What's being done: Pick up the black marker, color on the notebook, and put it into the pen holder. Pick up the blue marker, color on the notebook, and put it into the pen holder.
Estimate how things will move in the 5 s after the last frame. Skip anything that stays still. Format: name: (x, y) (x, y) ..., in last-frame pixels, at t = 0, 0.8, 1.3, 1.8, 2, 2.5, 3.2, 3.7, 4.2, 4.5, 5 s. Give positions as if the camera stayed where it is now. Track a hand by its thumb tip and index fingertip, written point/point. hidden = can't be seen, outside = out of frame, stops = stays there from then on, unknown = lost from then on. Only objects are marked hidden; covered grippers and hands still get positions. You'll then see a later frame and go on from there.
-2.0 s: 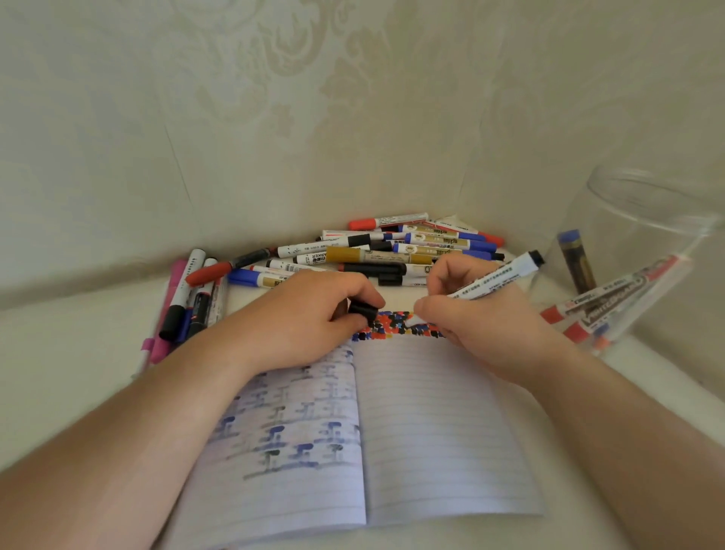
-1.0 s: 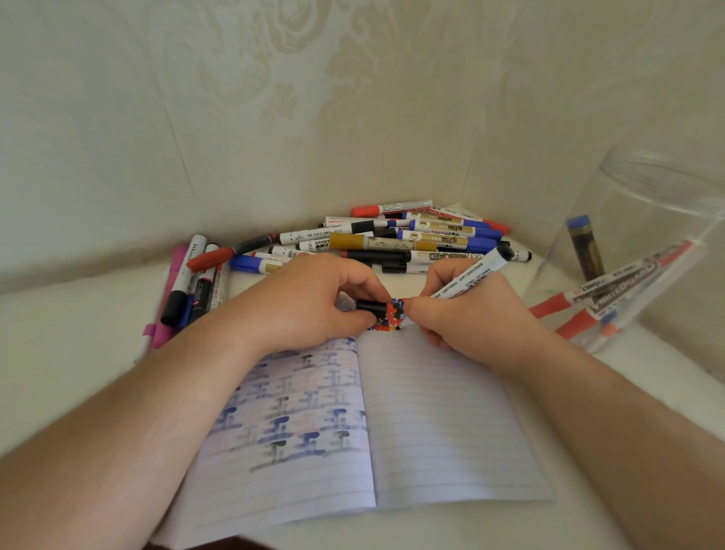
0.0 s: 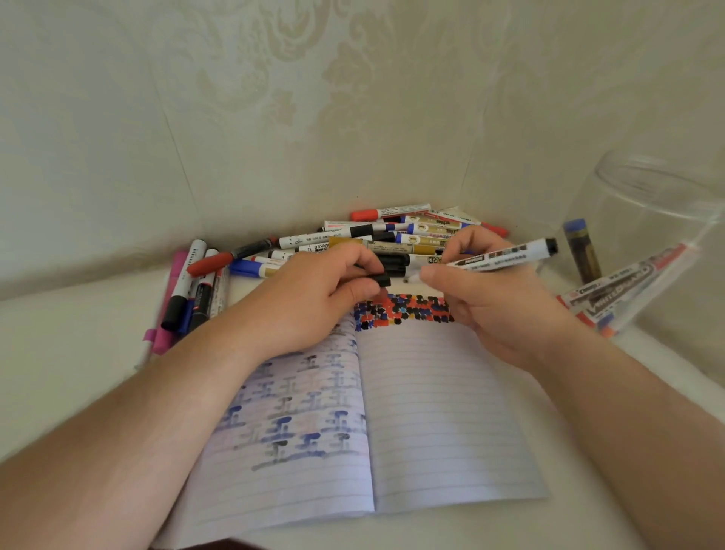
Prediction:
white marker with black cap: (487, 261) (429, 256) (443, 245) outside (667, 197) (578, 264) stops
blue-capped marker with gold label: (263, 270) (263, 270) (263, 270) (263, 270) (263, 270) (244, 285) (408, 270) (438, 262) (440, 274) (446, 275) (489, 262)
left hand: (375, 285)/(384, 275) (387, 257)/(385, 263) (381, 263)/(378, 260) (334, 277)/(345, 270) (334, 285)/(350, 277) (342, 280)/(365, 259) (372, 243)/(379, 211) (392, 278)/(400, 261) (413, 289)/(409, 280) (419, 289)/(427, 265) (400, 346)/(396, 303)
right hand: (418, 273)/(445, 268) (458, 229)/(441, 250) (471, 212)/(452, 241) outside (718, 147)/outside (687, 175)/(668, 197) (396, 263)/(400, 269) (409, 253)/(425, 263) (404, 263)/(443, 275) (408, 270)/(448, 276) (425, 267)/(448, 272)

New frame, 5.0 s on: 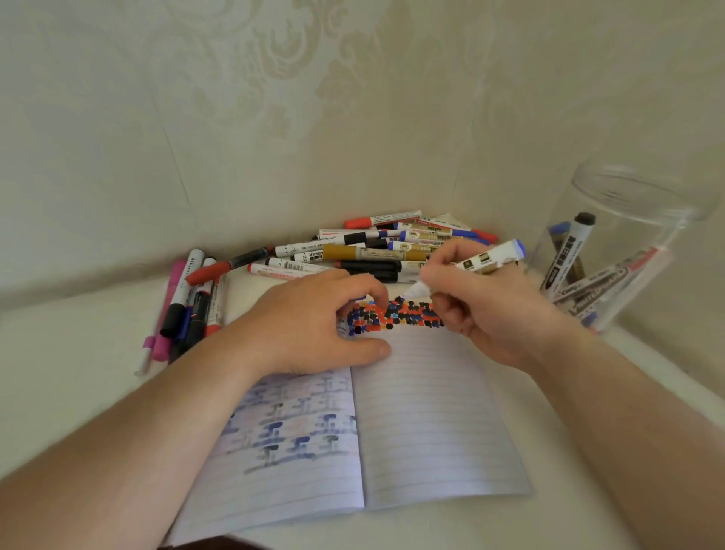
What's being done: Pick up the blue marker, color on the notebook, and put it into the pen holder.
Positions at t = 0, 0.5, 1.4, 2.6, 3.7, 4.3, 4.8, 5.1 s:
blue-capped marker with gold label: (467, 269) (451, 286) (453, 286) (449, 267) (428, 251) (417, 277) (414, 277) (471, 211)
left hand: (391, 349)/(388, 308) (397, 357)/(391, 314) (396, 357)/(390, 314) (374, 296)/(378, 283) (370, 270)/(389, 261) (407, 327)/(380, 307) (398, 333)/(378, 314) (402, 324)/(387, 317)
right hand: (414, 273)/(436, 278) (409, 300)/(427, 304) (413, 302)/(428, 305) (409, 265)/(427, 269) (438, 236)/(428, 248) (423, 248)/(435, 232) (420, 250)/(436, 225) (469, 199)/(520, 134)

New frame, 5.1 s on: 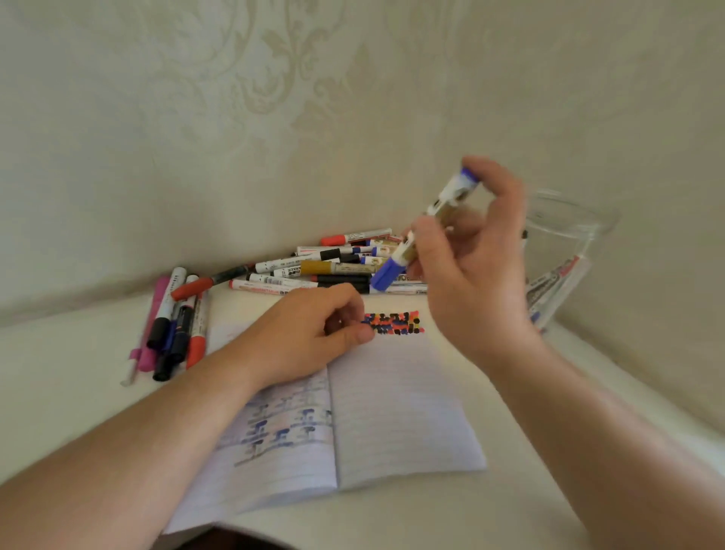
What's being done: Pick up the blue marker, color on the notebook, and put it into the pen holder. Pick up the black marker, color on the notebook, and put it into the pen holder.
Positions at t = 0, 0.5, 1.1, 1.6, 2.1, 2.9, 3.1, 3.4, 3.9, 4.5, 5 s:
blue-capped marker with gold label: (425, 228) (561, 248) (549, 276) (540, 297) stops
white marker with black cap: (391, 278) (391, 278) (391, 278) (377, 281) (380, 270) (439, 277) (443, 287) (431, 296) stops
left hand: (373, 328)/(361, 323) (376, 336)/(363, 337) (312, 292)/(316, 269) (319, 289)/(327, 272) (354, 289)/(363, 272) (379, 309)/(363, 273) (370, 357)/(367, 320) (371, 363)/(368, 324) (370, 361)/(368, 324) (371, 361)/(369, 324) (371, 358)/(368, 316)
right hand: (423, 218)/(456, 167) (574, 198)/(569, 182) (517, 236)/(512, 209) (389, 281)/(392, 274) (413, 245)/(410, 252) (391, 274)/(391, 265) (390, 283)/(404, 303) (387, 314)/(400, 317) stops

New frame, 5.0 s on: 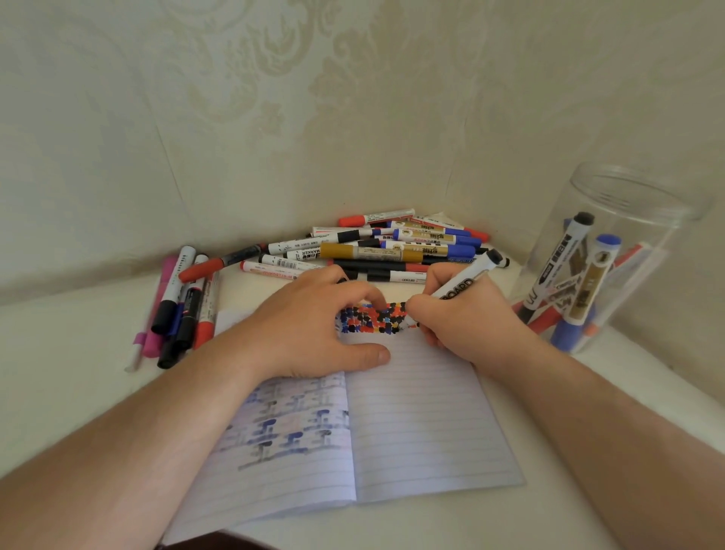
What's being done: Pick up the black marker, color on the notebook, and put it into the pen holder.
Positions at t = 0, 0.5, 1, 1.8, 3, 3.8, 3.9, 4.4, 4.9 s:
white marker with black cap: (455, 285) (458, 271) (428, 276) (416, 283) (626, 284) stops
white marker with black cap: (406, 276) (406, 276) (406, 276) (406, 276) (406, 276) (414, 281) (406, 276) (418, 268) (456, 259)
left hand: (391, 352)/(387, 305) (364, 301)/(370, 281) (367, 293)/(377, 276) (382, 347)/(367, 324) (379, 310)/(380, 315) (373, 313)/(373, 251) (378, 303)/(368, 237) (378, 281)/(379, 271) (397, 313)/(387, 260)
right hand: (412, 305)/(427, 309) (405, 274)/(429, 275) (396, 270)/(399, 272) (439, 230)/(448, 230) (666, 193)/(668, 255) (426, 282)/(420, 268) (423, 280)/(417, 267) (414, 234)/(411, 249) (421, 240)/(417, 255)

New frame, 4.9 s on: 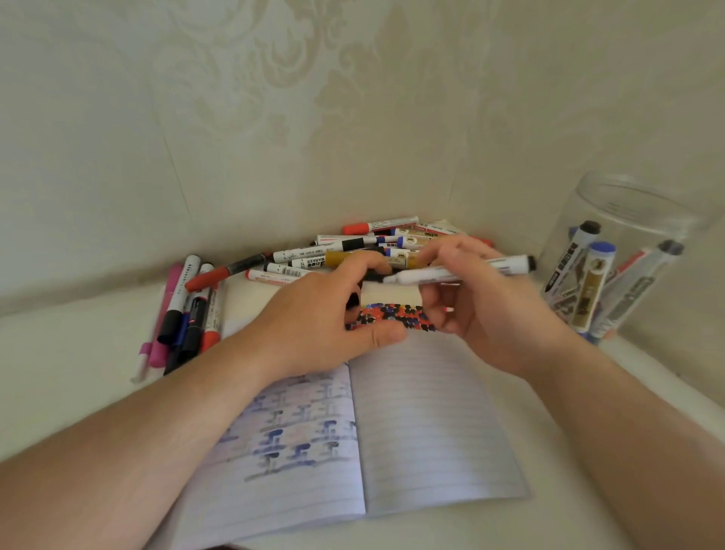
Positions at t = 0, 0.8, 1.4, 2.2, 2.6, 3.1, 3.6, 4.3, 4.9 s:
white marker with black cap: (464, 270) (472, 290) (468, 290) (482, 281) (456, 273) (429, 283) (428, 276) (415, 283) (630, 240)
left hand: (405, 323)/(393, 270) (399, 365)/(395, 321) (400, 364)/(395, 322) (371, 305)/(383, 288) (370, 295)/(363, 278) (375, 304)/(373, 282) (383, 332)/(388, 298) (389, 354)/(377, 325) (384, 362)/(387, 337)
right hand: (428, 250)/(425, 266) (419, 310)/(437, 316) (420, 315)/(437, 318) (420, 298)/(443, 300) (456, 269)/(428, 270) (424, 278)/(431, 278) (434, 260)/(462, 232) (409, 269)/(438, 218) (665, 191)/(665, 164)

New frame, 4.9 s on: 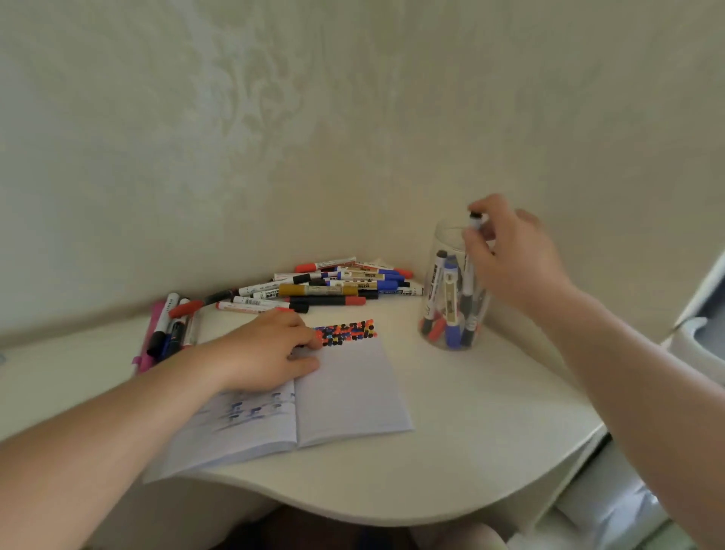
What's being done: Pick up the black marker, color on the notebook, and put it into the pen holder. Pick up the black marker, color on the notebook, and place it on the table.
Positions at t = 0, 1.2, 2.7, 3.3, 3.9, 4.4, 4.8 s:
white marker with black cap: (471, 261) (464, 298) stops
white marker with black cap: (163, 324) (151, 304) (377, 304) (378, 305) (375, 307) (374, 297) (362, 300)
left hand: (318, 358)/(322, 342) (149, 309)/(156, 325) (332, 356)/(328, 330) (332, 356)/(329, 331) (332, 354)/(329, 330) (303, 316)/(311, 293) (311, 322)/(308, 307)
right hand: (469, 230)/(470, 215) (333, 309)/(320, 298) (347, 320)/(360, 323) (350, 320)/(362, 321) (346, 323)/(359, 325) (342, 305)/(354, 303) (358, 297)/(336, 300)

